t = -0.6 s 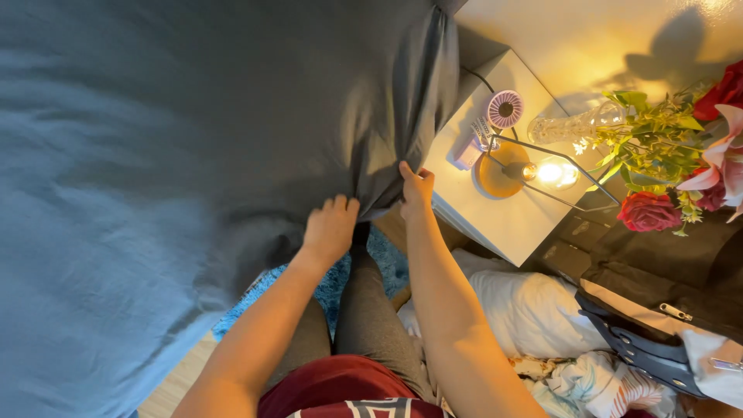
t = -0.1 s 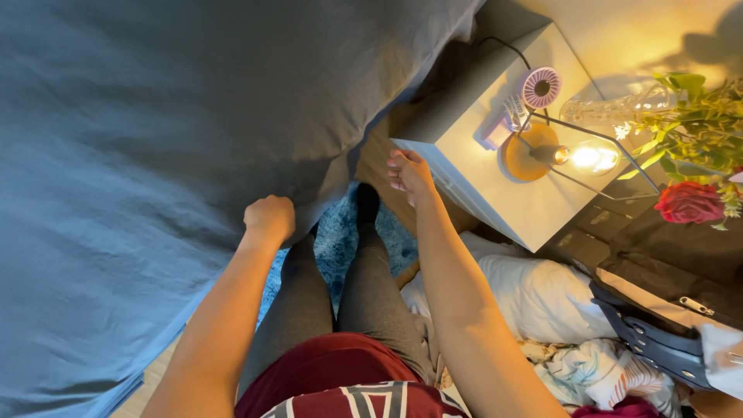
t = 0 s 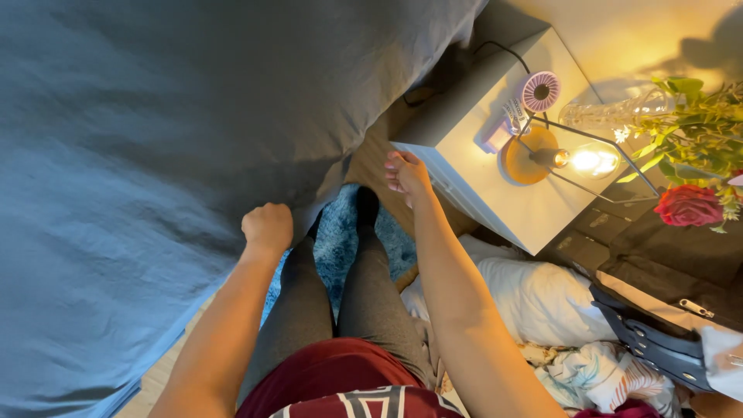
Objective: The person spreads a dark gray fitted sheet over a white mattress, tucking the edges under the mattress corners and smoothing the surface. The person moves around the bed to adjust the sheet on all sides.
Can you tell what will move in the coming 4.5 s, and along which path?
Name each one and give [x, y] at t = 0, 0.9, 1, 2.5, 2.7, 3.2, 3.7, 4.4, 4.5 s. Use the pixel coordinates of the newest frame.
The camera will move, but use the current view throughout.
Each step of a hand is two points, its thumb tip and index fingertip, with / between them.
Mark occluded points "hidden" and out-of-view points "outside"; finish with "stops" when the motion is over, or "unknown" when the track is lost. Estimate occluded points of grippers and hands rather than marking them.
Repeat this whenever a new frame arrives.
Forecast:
dark gray fitted sheet: [174, 151] [122, 183] [119, 186] [36, 203] [79, 174] [185, 87] [209, 86] [209, 68] [206, 69]
left hand: [273, 224]/[276, 230] [234, 257]/[232, 264] [233, 261]/[233, 267] [261, 247]/[257, 239] [289, 218]/[285, 212] [333, 160]/[328, 163] [345, 136]/[342, 149] [363, 147]/[353, 161] [331, 158]/[333, 170]
right hand: [392, 152]/[390, 154] [343, 164]/[343, 179] [338, 180]/[338, 189] [369, 243]/[367, 232] [392, 203]/[390, 196] [428, 107]/[426, 101] [427, 75]/[428, 77] [454, 89]/[448, 82] [476, 48]/[475, 42]

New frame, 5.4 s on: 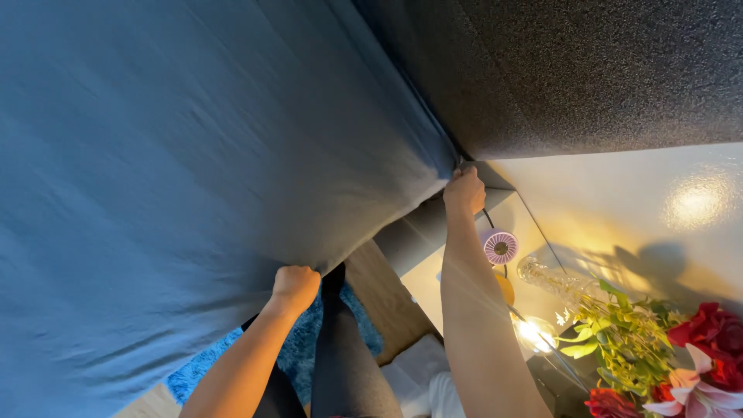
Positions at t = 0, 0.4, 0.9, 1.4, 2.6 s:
dark gray fitted sheet: [192, 168] [140, 201] [58, 267] [33, 309] outside
left hand: [309, 285]/[301, 296] [225, 329]/[222, 337] [203, 359]/[208, 357] [149, 393]/[150, 405] outside
right hand: [461, 171]/[461, 178] [306, 247]/[310, 251] [239, 345]/[234, 337] [213, 354]/[219, 347] outside

